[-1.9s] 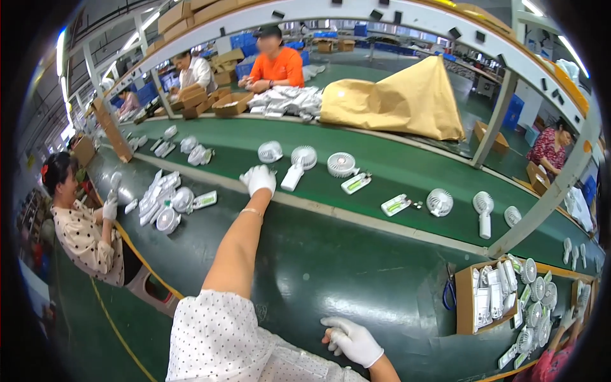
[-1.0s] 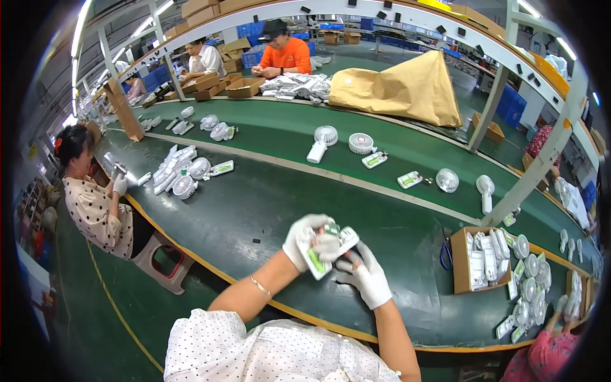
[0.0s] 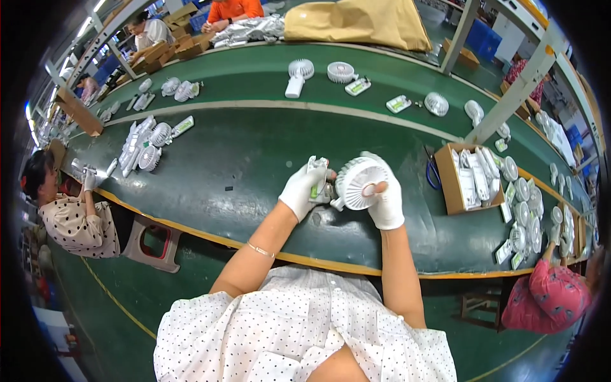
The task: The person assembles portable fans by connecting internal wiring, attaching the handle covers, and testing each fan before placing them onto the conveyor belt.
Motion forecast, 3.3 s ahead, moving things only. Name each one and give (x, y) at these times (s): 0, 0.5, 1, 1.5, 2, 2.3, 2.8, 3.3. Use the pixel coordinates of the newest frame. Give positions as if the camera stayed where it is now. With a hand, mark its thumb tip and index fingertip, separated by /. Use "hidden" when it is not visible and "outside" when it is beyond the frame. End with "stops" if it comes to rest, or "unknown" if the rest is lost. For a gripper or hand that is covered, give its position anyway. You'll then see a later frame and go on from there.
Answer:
white handheld fan: (347, 186) (357, 189) (322, 168) (333, 169) stops
left hand: (323, 167)/(327, 164) (344, 207)/(347, 205) (322, 173)/(331, 181) (332, 174)/(338, 183) (332, 178)/(337, 186) (334, 178)/(338, 185) (330, 174)/(338, 185) (327, 174)/(338, 186)
right hand: (375, 181)/(364, 155) (374, 171)/(377, 161) (349, 193)/(342, 171) (342, 196)/(330, 181) (348, 191)/(336, 180) (346, 193)/(339, 182) (347, 190)/(346, 174) (345, 189)/(336, 176)

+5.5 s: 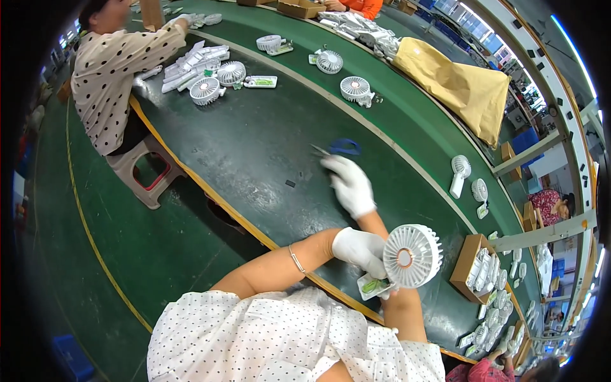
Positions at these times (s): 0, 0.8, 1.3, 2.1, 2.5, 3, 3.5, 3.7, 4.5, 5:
white handheld fan: (403, 263) (393, 195) (379, 192) (378, 194) (388, 200) (386, 197) (394, 212) (395, 210) (383, 189) (390, 192)
blue-handled scissors: (339, 148) (299, 131) (299, 131) (299, 131) hidden hidden hidden hidden hidden hidden
white plastic handle cover: hidden hidden hidden hidden hidden hidden (488, 268) (440, 259) (405, 224) (387, 222)
left hand: (385, 280)/(400, 283) (395, 207)/(403, 208) (382, 205)/(388, 200) (383, 209)/(389, 205) (384, 226)/(391, 218) (383, 223)/(388, 207) (389, 236)/(393, 229) (392, 235)/(396, 228) (382, 217)/(386, 206) (382, 220)/(390, 209)
right hand: (335, 179)/(327, 163) (384, 194)/(373, 181) (373, 222)/(398, 201) (382, 223)/(392, 204) (393, 226)/(397, 210) (447, 249)/(460, 238) (484, 275)/(500, 265) (440, 264)/(456, 256) (403, 236)/(417, 221) (382, 235)/(399, 217)

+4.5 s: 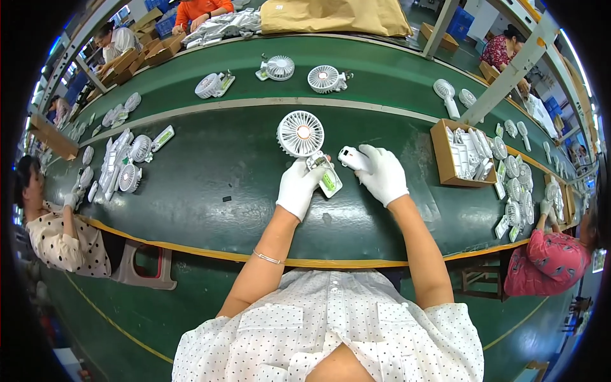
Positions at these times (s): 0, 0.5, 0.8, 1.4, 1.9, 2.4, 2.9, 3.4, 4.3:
white handheld fan: (306, 146) (310, 143) (306, 146) (333, 155) (351, 155) (358, 157) (351, 154) (341, 149) (265, 103)
white plastic handle cover: (355, 159) (326, 170) (325, 174) (350, 178) (362, 181) (363, 181) (369, 181) (355, 175) (271, 127)
left hand: (322, 171)/(323, 157) (323, 174)/(327, 157) (316, 164)/(320, 151) (336, 181)/(333, 163) (337, 194)/(336, 167) (348, 197)/(345, 177) (309, 170)/(330, 165) (326, 179)/(331, 163) (266, 108)/(262, 121)
right hand: (362, 172)/(365, 150) (332, 186)/(336, 160) (328, 192)/(325, 171) (327, 201)/(327, 197) (327, 203)/(317, 196) (321, 202)/(319, 185) (342, 189)/(322, 196) (321, 197)/(327, 194) (316, 207)/(303, 208)

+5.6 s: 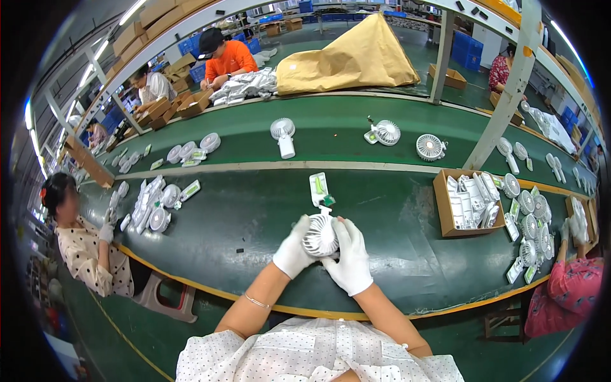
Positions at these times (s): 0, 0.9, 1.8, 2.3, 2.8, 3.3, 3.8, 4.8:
white handheld fan: (320, 222) (356, 235) (347, 234) (321, 215) (331, 225) (326, 225) (325, 226) (321, 225)
left hand: (301, 213)/(329, 216) (360, 268)/(350, 261) (346, 248)/(350, 242) (328, 223)/(334, 226) (338, 231)/(344, 236) stops
right hand: (327, 255)/(338, 221) (389, 221)/(366, 207) (374, 218)/(366, 225) (349, 240)/(341, 227) (351, 242)/(347, 235) stops

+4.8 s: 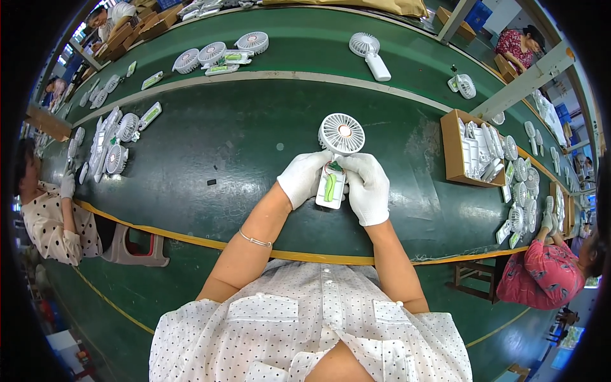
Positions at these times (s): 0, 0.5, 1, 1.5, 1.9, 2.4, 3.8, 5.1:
white handheld fan: (338, 150) (340, 151) (339, 151) (320, 129) (320, 131) (336, 138) (342, 123) (319, 119)
white plastic handle cover: hidden hidden hidden hidden hidden hidden (480, 139) (330, 150)
left hand: (330, 154)/(340, 159) (331, 157)/(340, 161) (329, 148)/(340, 151) (324, 147)/(336, 143) (328, 147)/(336, 148) (335, 167)/(340, 156) (356, 151)/(357, 140) (332, 153)/(336, 138)
right hand: (350, 169)/(342, 162) (350, 174)/(341, 167) (341, 176)/(338, 169) (326, 173)/(332, 160) (337, 163)/(342, 158) (346, 166)/(348, 152) (492, 148)/(496, 133) (334, 166)/(342, 140)

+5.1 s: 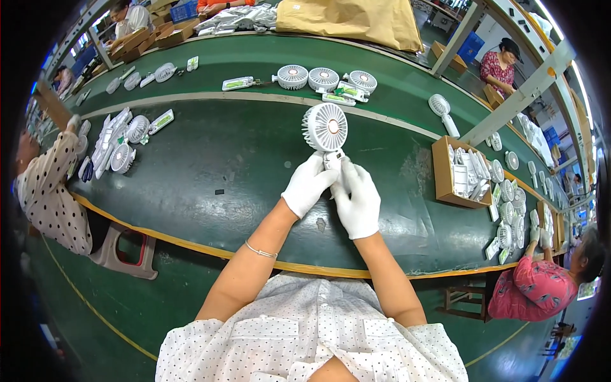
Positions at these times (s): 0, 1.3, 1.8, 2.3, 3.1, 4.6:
white handheld fan: (327, 140) (349, 153) (346, 147) (284, 105) (299, 61) (299, 61)
white handheld fan: (284, 78) (284, 78) (284, 78) (284, 78) (346, 87) (371, 172)
white plastic handle cover: (335, 169) (354, 185) (352, 180) (287, 128) (290, 71) (290, 71)
left hand: (336, 173)/(339, 160) (341, 185)/(345, 167) (331, 173)/(339, 158) (269, 109)/(268, 123) (302, 97)/(294, 87) (335, 174)/(336, 171)
right hand: (337, 184)/(346, 161) (331, 199)/(325, 207) (342, 195)/(313, 214) (322, 205)/(306, 212) (319, 219)/(306, 221) (374, 166)/(364, 157)

